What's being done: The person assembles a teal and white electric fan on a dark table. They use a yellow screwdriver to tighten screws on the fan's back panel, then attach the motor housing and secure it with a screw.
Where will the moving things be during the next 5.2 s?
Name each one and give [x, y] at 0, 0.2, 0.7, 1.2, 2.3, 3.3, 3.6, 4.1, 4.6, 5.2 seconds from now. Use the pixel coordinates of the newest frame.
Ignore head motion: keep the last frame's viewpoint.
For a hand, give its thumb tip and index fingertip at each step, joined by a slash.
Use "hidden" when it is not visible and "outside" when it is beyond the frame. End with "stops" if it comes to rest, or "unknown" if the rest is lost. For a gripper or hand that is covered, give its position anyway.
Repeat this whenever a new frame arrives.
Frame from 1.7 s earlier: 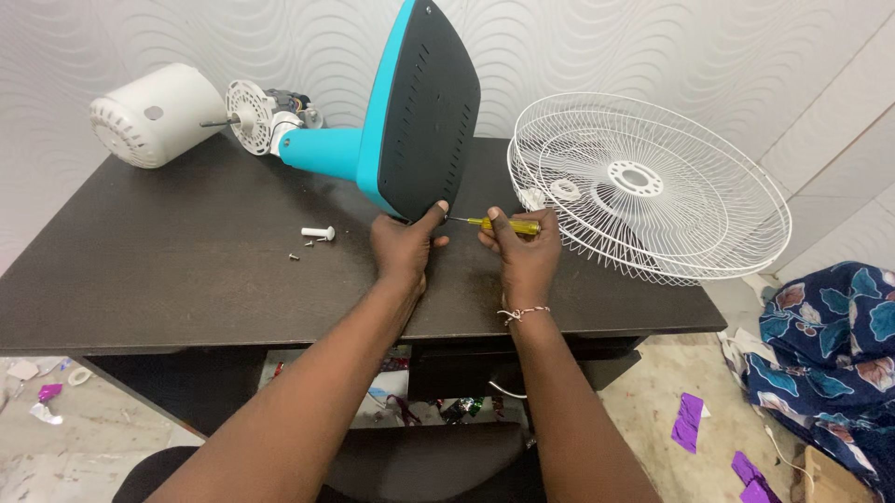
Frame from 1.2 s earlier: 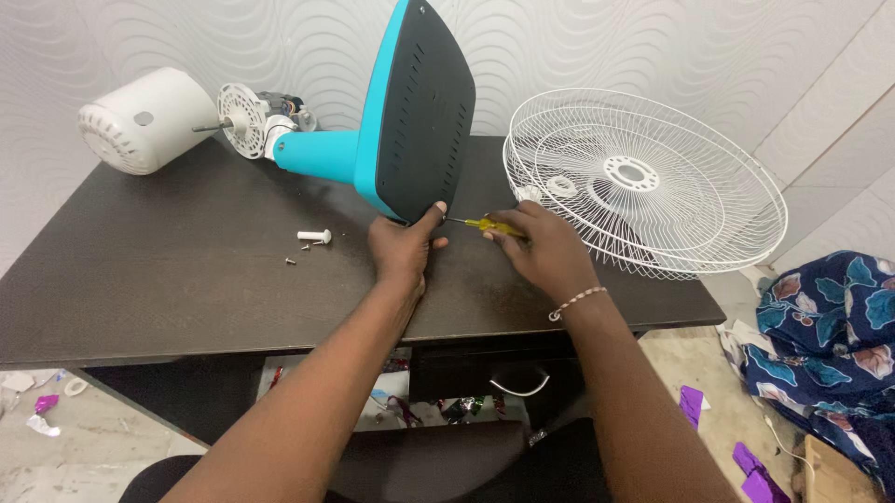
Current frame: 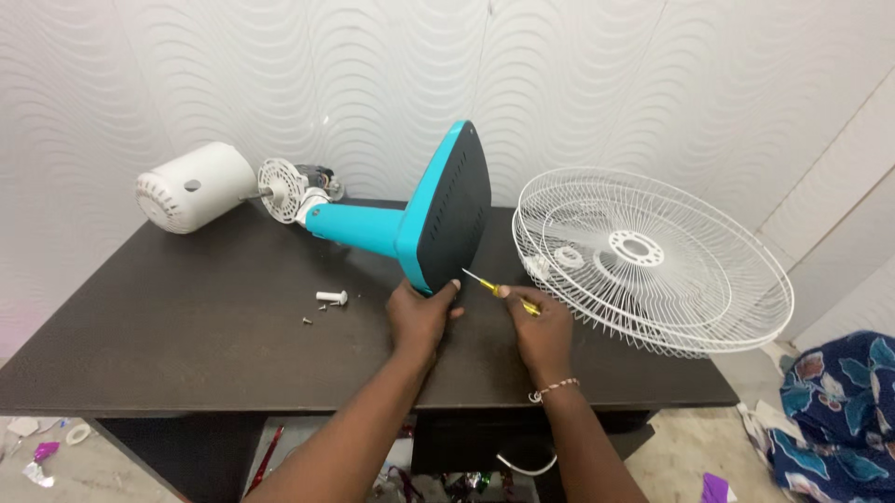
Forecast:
teal fan body with black base plate: [420, 217] [424, 222] [422, 230] [403, 225] [419, 251] stops
yellow screwdriver: [501, 291] [502, 291] [519, 253] [518, 158] hidden [470, 218] stops
left hand: [457, 281]/[444, 276] [459, 284]/[437, 290] [457, 294]/[438, 285] [457, 294]/[430, 279] [406, 196]/[365, 170] [430, 212]/[434, 149] stops
right hand: [503, 289]/[507, 287] [505, 291]/[507, 290] [513, 274]/[498, 261] [465, 165]/[504, 164] [464, 196]/[457, 193] [486, 244]/[463, 196] [487, 238]/[465, 193] [488, 235]/[464, 194] [490, 233]/[467, 197] [479, 230]/[463, 194]

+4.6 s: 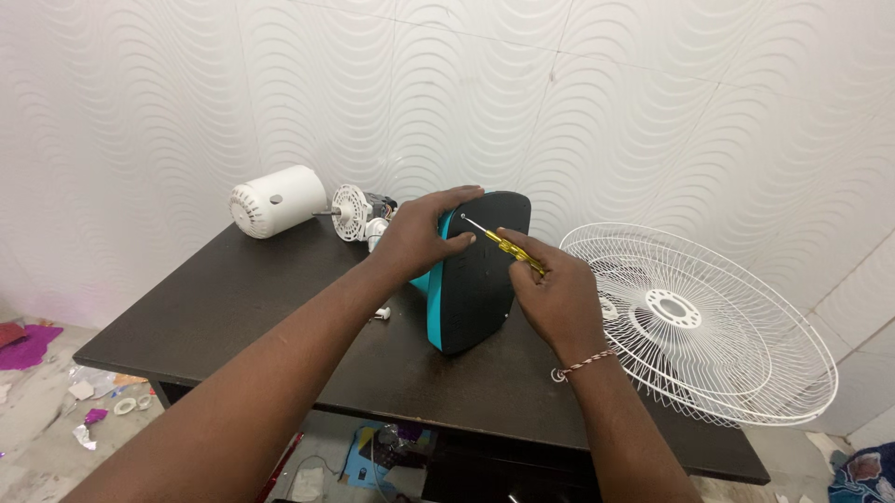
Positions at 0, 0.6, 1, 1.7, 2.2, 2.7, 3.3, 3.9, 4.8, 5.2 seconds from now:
yellow screwdriver: [505, 245] [504, 245] [499, 232] [509, 228] [495, 235] [531, 326] [521, 339] [520, 342] [520, 341] [519, 331]
white plastic pin: [382, 313] [382, 313] [382, 313] [382, 313] [382, 313] [382, 313] [382, 313] [382, 313] [391, 290] [391, 276]
left hand: [471, 242]/[481, 190] [470, 244]/[481, 191] [470, 248]/[483, 193] [471, 244]/[485, 188] [469, 252]/[484, 188] [445, 271]/[446, 196] [342, 326]/[349, 312] [376, 324]/[373, 311] [378, 297]/[373, 295] [414, 344]/[415, 340]
right hand: [519, 264]/[503, 232] [510, 260]/[500, 229] [504, 229]/[508, 236] [503, 236]/[515, 222] [500, 239]/[504, 253] [528, 333]/[545, 329] [516, 354]/[526, 344] [508, 352]/[526, 344] [509, 346]/[522, 340] [494, 359]/[498, 346]

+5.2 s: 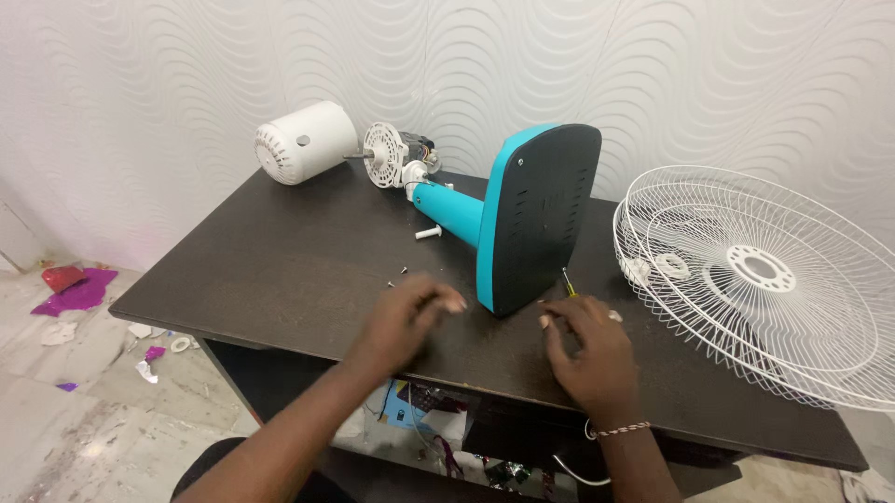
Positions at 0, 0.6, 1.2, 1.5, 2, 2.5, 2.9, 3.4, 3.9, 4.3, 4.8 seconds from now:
yellow screwdriver: [572, 292] [571, 299] [571, 299] [571, 299] [571, 299] [571, 299] [571, 299] [590, 303] [580, 319] stops
small metal screw: hidden [507, 336] [496, 310] [496, 310] [494, 311] [500, 311] [509, 308] [520, 305] [531, 302] stops
left hand: [451, 305]/[453, 301] [500, 330]/[495, 332] [490, 314]/[474, 258] [489, 315]/[473, 262] [488, 316]/[474, 262] [497, 310]/[471, 259] [511, 306]/[488, 259] [521, 301]/[500, 255] stops
right hand: [543, 324]/[547, 309] [516, 343]/[511, 332] [501, 314]/[498, 313] [500, 313]/[497, 310] [499, 313]/[499, 309] [502, 314]/[503, 303] [570, 317]/[600, 292] [606, 316]/[607, 306] [605, 323]/[590, 313] stops

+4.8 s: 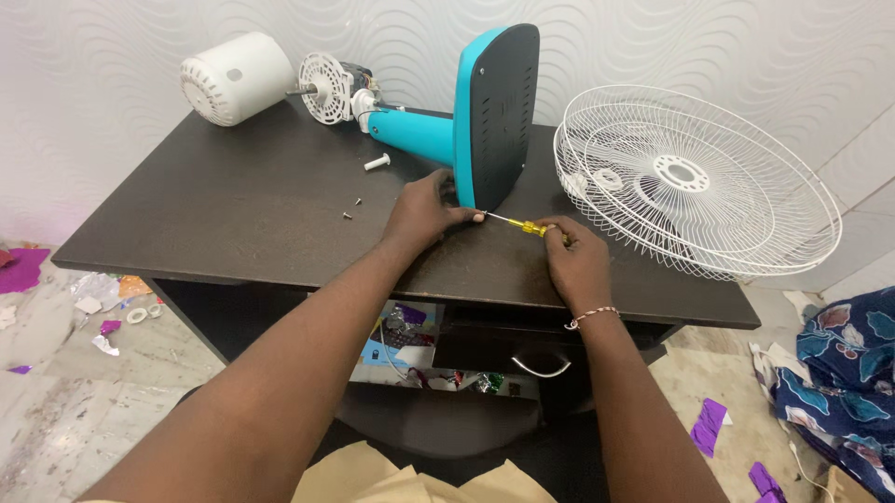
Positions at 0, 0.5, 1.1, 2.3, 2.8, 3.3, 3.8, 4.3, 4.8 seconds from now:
right hand: [553, 229]/[539, 223] [540, 236]/[549, 227] [542, 224]/[555, 231] [544, 223]/[555, 232] [533, 224]/[550, 219] [539, 226]/[552, 224] [532, 229]/[550, 223] [531, 223]/[547, 226] [531, 220]/[548, 232]

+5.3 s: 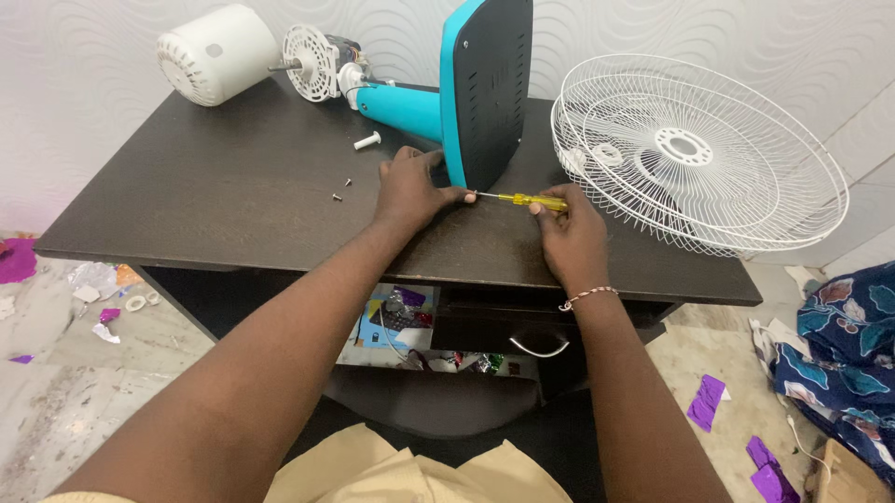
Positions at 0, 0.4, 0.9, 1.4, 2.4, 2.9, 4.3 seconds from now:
teal fan body with black base plate: [460, 98] [457, 99] [461, 98] [460, 101] [461, 106] [461, 106] [457, 134]
small metal screw: [348, 182] [348, 182] [348, 182] [348, 182] [348, 182] [357, 176] [534, 19]
left hand: [472, 203]/[438, 159] [469, 201]/[440, 158] [471, 202]/[442, 163] [471, 208]/[442, 168] [330, 186]/[325, 178] [355, 180]/[351, 175] [523, 26]/[523, 19]
right hand: [529, 205]/[545, 200] [527, 202]/[547, 211] [520, 213]/[535, 205] [517, 213]/[536, 213] [523, 222]/[535, 207] [521, 231]/[531, 208] [536, 43]/[536, 35]

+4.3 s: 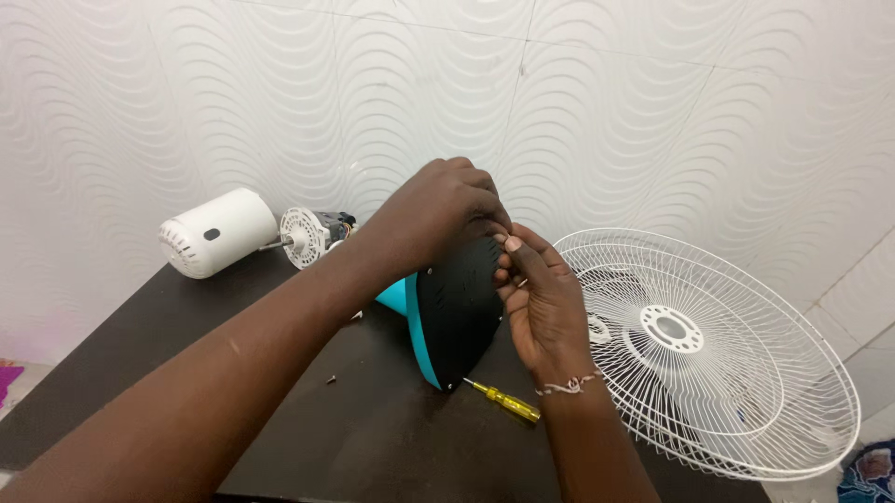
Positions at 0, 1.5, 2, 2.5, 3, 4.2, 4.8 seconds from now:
teal fan body with black base plate: [441, 303] [436, 295] [438, 289] [437, 284] [437, 280] [438, 288] [437, 289]
yellow screwdriver: [503, 400] [503, 400] [503, 400] [499, 398] [510, 373] [553, 236] [549, 238]
small metal screw: [505, 239] [494, 214] hidden hidden hidden [504, 212] [503, 213]
left hand: [497, 233]/[498, 226] [491, 224]/[495, 210] stops
right hand: [511, 245]/[512, 232] [498, 214]/[499, 213] [490, 248]/[492, 252] [488, 395]/[510, 370] [510, 367]/[524, 370] [547, 234]/[547, 234] [543, 233]/[542, 234]

